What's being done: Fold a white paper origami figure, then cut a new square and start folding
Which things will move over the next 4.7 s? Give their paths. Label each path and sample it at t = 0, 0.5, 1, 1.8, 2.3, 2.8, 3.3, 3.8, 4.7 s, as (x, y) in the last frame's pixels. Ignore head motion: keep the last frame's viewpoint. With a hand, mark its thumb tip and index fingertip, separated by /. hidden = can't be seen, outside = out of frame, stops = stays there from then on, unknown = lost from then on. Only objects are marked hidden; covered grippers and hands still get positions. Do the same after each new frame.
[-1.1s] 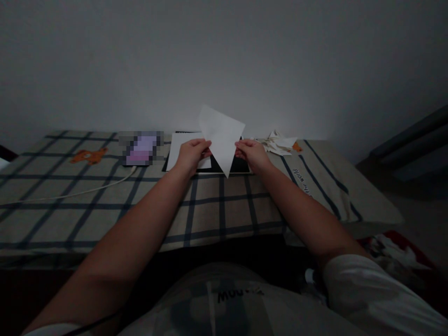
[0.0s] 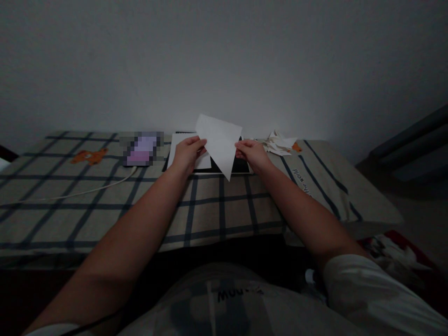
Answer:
folded white paper: (221, 143) (219, 144) (218, 147) (223, 128) (221, 140) (222, 133) (226, 136) (229, 133) (225, 137)
left hand: (207, 141)/(203, 140) (200, 137)/(197, 138) (194, 130)/(193, 139) (202, 125)/(196, 129) (201, 139)/(197, 137) (201, 141)/(199, 142) (213, 147)/(204, 149) (221, 155)/(215, 156) (226, 155)/(220, 155)
right hand: (232, 144)/(235, 145) (231, 145)/(233, 147) (230, 146)/(232, 148) (242, 130)/(243, 128) (241, 137)/(240, 136) (239, 137)/(242, 138) (240, 133)/(247, 135) (241, 132)/(242, 134) (230, 142)/(232, 143)

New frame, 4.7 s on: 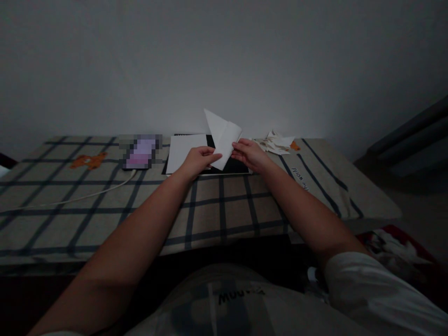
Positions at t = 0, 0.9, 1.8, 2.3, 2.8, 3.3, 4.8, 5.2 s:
folded white paper: (223, 138) (225, 162) (225, 159) (220, 163) (217, 152) stops
left hand: (225, 155)/(219, 155) (216, 150)/(214, 145) (223, 157)/(216, 151) (217, 149)/(214, 149) (210, 139)/(202, 140) (212, 145)/(206, 146) (212, 142)/(208, 145) (211, 140)/(208, 147)
right hand: (228, 143)/(231, 143) (226, 157)/(222, 157) (227, 149)/(228, 154) (225, 153)/(226, 158) (231, 141)/(232, 143) (231, 143)/(231, 144) (232, 138)/(233, 142) (233, 137)/(235, 141)

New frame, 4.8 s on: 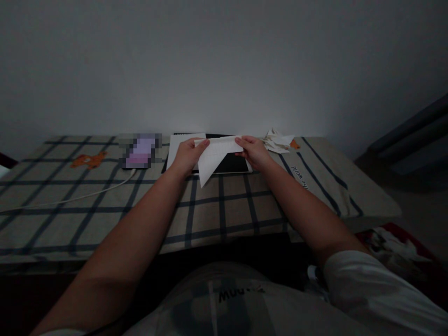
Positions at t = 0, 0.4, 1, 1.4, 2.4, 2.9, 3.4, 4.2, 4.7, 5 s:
folded white paper: (216, 154) (216, 154) (217, 153) (216, 153) (225, 179) (224, 180) (224, 181) (219, 182) (219, 183) (220, 178)
left hand: (211, 141)/(208, 144) (211, 138)/(208, 146) (210, 136)/(208, 145) (208, 136)/(205, 147) (222, 160)/(218, 162) (223, 163)/(218, 163) (224, 160)/(217, 163) (222, 158)/(218, 162) (222, 159)/(218, 161) (221, 154)/(220, 157)
right hand: (231, 137)/(233, 141) (232, 136)/(235, 139) (232, 136)/(236, 140) (231, 138)/(235, 140) (223, 152)/(224, 151) (221, 154)/(224, 155) (222, 156)/(224, 157) (220, 157)/(223, 157) (222, 151)/(224, 156) (220, 153)/(225, 157)

